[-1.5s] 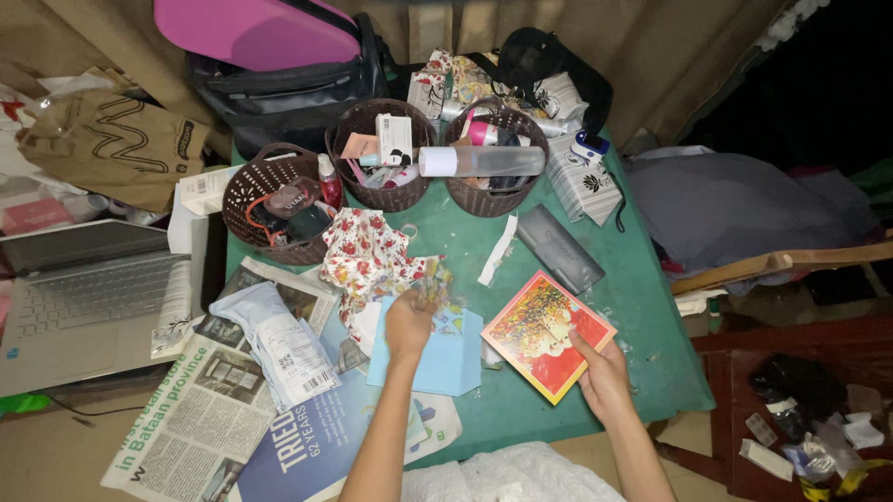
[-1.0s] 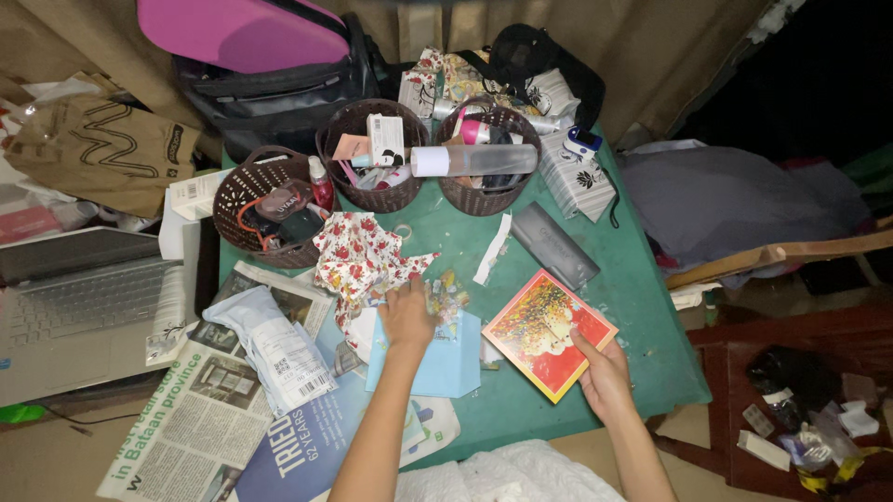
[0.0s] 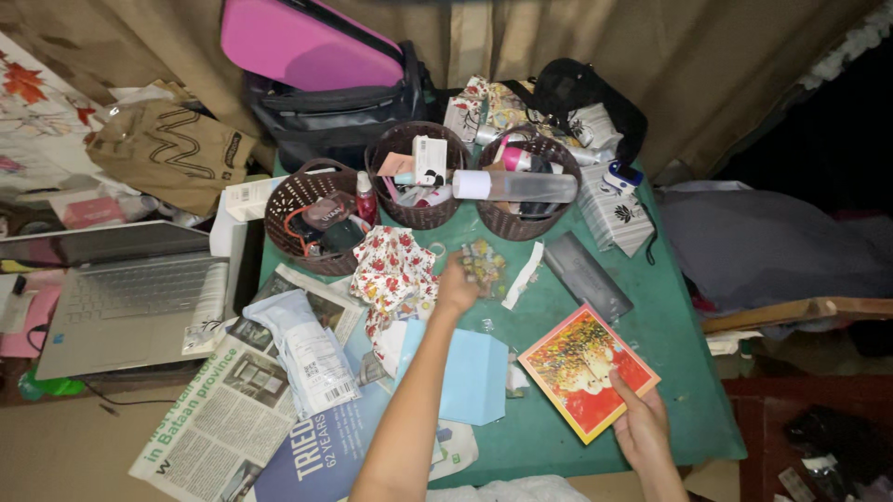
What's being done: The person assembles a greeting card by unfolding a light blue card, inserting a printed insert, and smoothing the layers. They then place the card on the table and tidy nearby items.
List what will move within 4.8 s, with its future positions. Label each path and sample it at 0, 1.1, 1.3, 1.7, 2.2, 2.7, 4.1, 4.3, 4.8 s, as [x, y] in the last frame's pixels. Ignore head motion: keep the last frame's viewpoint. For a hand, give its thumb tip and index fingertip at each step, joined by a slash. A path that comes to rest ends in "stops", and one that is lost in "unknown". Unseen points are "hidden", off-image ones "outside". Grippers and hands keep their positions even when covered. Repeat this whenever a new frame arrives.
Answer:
red and yellow printed card: [589, 372] [531, 404] [534, 396] [539, 383] [534, 380] [532, 384] [550, 344] [550, 340] [554, 334]
light blue envelope: [459, 372] [452, 374] [453, 376] [455, 371] [455, 370] [462, 370] [468, 333] stops
clear sticker sheet with yellow stickers: [483, 266] [481, 287] stops
left hand: [489, 286]/[468, 249] [482, 395]/[442, 331] [481, 396]/[443, 331] [481, 396]/[448, 335] [481, 396]/[452, 335] [491, 397]/[459, 336] [433, 325]/[437, 312] [433, 323]/[437, 308] [427, 318]/[439, 307]
right hand: [617, 375]/[618, 359] [543, 382]/[546, 368] [548, 374]/[549, 361] [552, 361]/[557, 343] [547, 361]/[551, 345] [548, 362]/[551, 352] [571, 336]/[578, 323] [569, 339]/[570, 324] [587, 326]/[569, 319]

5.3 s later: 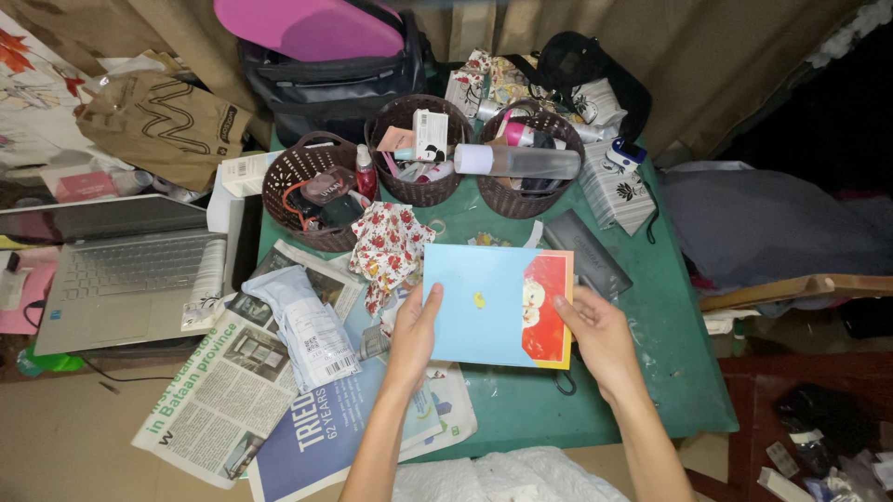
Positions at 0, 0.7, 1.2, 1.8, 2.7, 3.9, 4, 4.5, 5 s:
red and yellow printed card: [546, 308] [545, 311] [544, 299] [539, 282] [465, 328] [468, 325] [469, 324] [490, 329] [495, 338]
light blue envelope: [481, 305] [502, 306] [501, 300] [504, 295] [458, 363] [461, 361] [462, 360] [479, 365] [482, 373]
clear sticker sheet with yellow stickers: [487, 240] [487, 240] [487, 240] [487, 240] [487, 240] [494, 234] [499, 229] [549, 231] [560, 213]
left hand: [437, 289]/[449, 275] [453, 289]/[466, 279] [476, 296]/[470, 279] [478, 301]/[469, 285] [423, 377]/[425, 361] [423, 375]/[425, 360] [423, 374]/[425, 359] [436, 376]/[441, 360] [439, 382]/[444, 363]
right hand: [558, 302]/[548, 300] [552, 306]/[554, 295] [560, 303]/[559, 277] [542, 320]/[544, 296] [533, 278]/[529, 266] [501, 262]/[502, 240] [500, 253]/[504, 247] [536, 274]/[513, 285] [541, 239]/[528, 242]

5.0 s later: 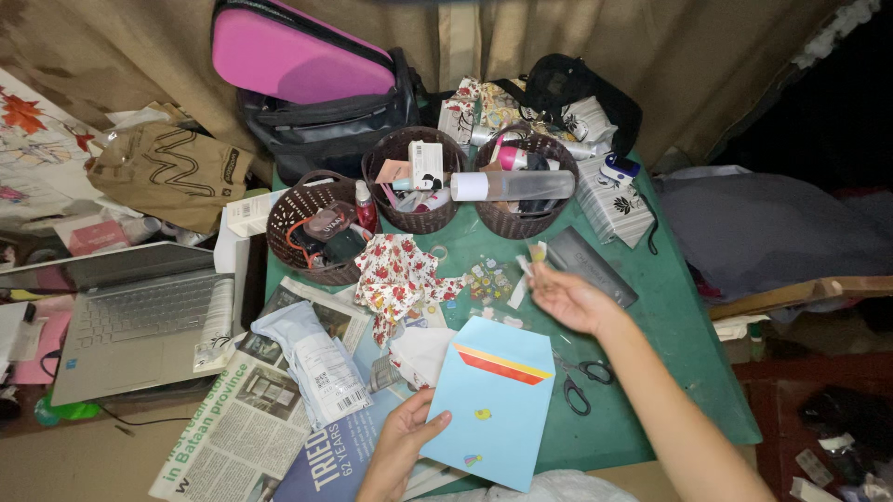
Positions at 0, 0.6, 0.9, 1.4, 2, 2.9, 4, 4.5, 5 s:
red and yellow printed card: [502, 367] [487, 348] [494, 340] [491, 333] [484, 325] [443, 347] [460, 339] [479, 341] [469, 333]
light blue envelope: [491, 403] [479, 387] [486, 379] [488, 373] [485, 365] [444, 385] [457, 376] [475, 378] [475, 375]
clear sticker sheet with yellow stickers: [537, 261] [543, 244] [499, 313] [489, 318] [480, 325] hidden hidden hidden hidden
clear sticker sheet with small round stickers: [487, 280] [487, 280] [487, 280] hidden hidden [487, 278] [507, 273] [482, 321] [478, 331]
left hand: [449, 415]/[453, 395] [440, 401]/[444, 383] [447, 392]/[450, 374] [450, 386]/[455, 368] [450, 381]/[451, 362] [408, 410]/[408, 389] [420, 399]/[419, 379] [438, 398]/[440, 378] [441, 393]/[443, 375]
right hand: [542, 262]/[529, 266] [567, 253]/[552, 250] [516, 313]/[518, 310] [503, 327]/[505, 321] [503, 317]/[498, 307] [493, 294]/[495, 262] [519, 252]/[509, 235] [478, 302]/[468, 295] [478, 320]/[466, 318]

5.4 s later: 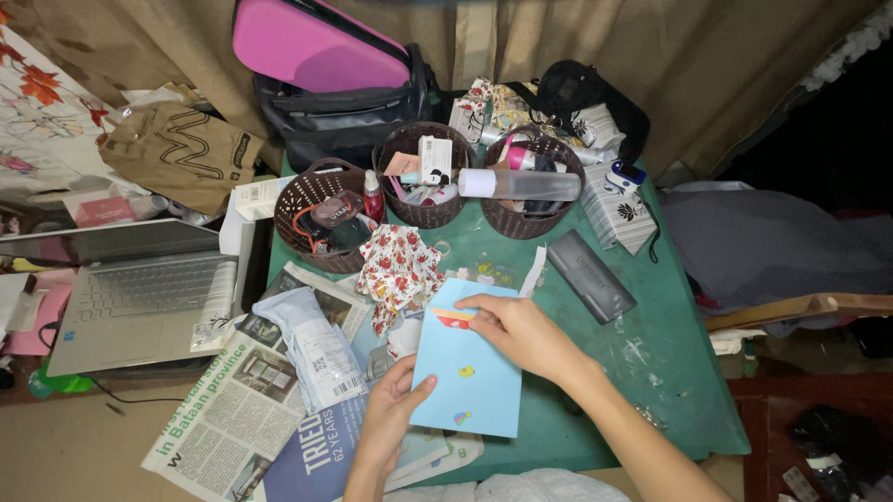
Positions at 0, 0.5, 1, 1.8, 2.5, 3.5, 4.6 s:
red and yellow printed card: [453, 319] [434, 331] [436, 332] [462, 320] [450, 305] [489, 304] [516, 340]
light blue envelope: [469, 361] [434, 367] [436, 368] [461, 357] [466, 344] [493, 344] [495, 384]
clear sticker sheet with colorful stickers: [488, 272] [488, 272] [514, 253] [471, 288] [463, 299] hidden hidden
left hand: [434, 378]/[436, 360] [399, 391]/[399, 371] [400, 393]/[399, 375] [425, 375]/[426, 357] [431, 366]/[431, 345] [449, 351]/[444, 317] [474, 308]/[485, 307]
right hand: [479, 329]/[464, 310] [488, 304]/[512, 253] [516, 256]/[513, 251] [479, 272]/[472, 264] [475, 306]/[471, 300] [522, 309]/[506, 284] [542, 268]/[528, 272]

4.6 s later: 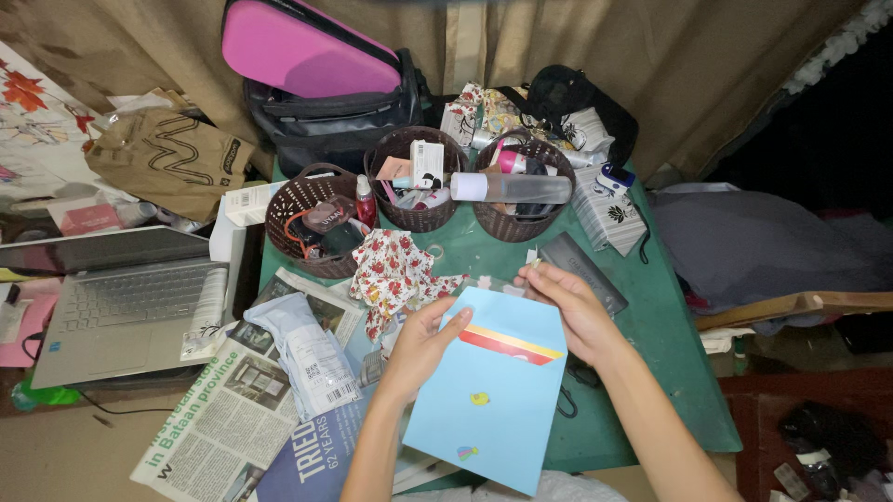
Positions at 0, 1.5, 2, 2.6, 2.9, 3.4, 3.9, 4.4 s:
light blue envelope: [490, 390] [507, 372] [501, 366] [494, 343] [508, 356] [509, 357] [505, 321] [502, 310]
clear adhesive strip with stickers: [513, 289] [493, 326] [505, 345] [491, 321] [505, 334] [501, 342] [491, 348] [484, 349]
left hand: [468, 314]/[479, 313] [450, 335]/[468, 319] [469, 340]/[475, 323] [462, 335]/[459, 318] [482, 354]/[484, 326] [486, 360]/[482, 314] [471, 337]/[460, 295] [459, 331]/[457, 293]
right hand: [535, 273]/[521, 278] [527, 365]/[509, 323] [539, 378]/[513, 297] [526, 338]/[536, 305] [526, 324]/[524, 318] [523, 340]/[519, 333] [508, 375]/[508, 370] [505, 388]/[507, 379]

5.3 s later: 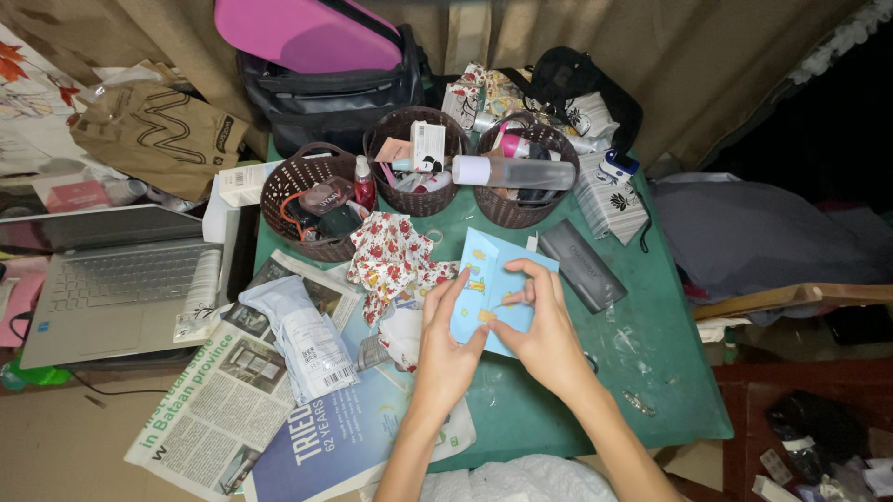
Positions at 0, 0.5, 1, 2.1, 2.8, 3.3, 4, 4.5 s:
light blue envelope: [500, 290] [504, 289] [510, 281] [528, 297] [480, 292] [459, 306] [452, 319] [455, 320]
clear adhesive strip with stickers: [487, 319] [496, 318] [500, 315] [523, 328] [560, 307] [550, 327] [534, 318] [531, 316]
left hand: [483, 332]/[467, 272] [483, 330]/[470, 273] [486, 325]/[478, 266] [479, 312]/[472, 275] [440, 302]/[430, 268] [428, 321]/[413, 282] [422, 332]/[408, 295] [426, 332]/[412, 295]
right hand: [493, 327]/[509, 268] [499, 323]/[511, 271] [510, 318]/[523, 270] [503, 341]/[510, 305] [563, 322]/[627, 241] [550, 335]/[590, 260] [534, 329]/[555, 259] [525, 333]/[535, 264]

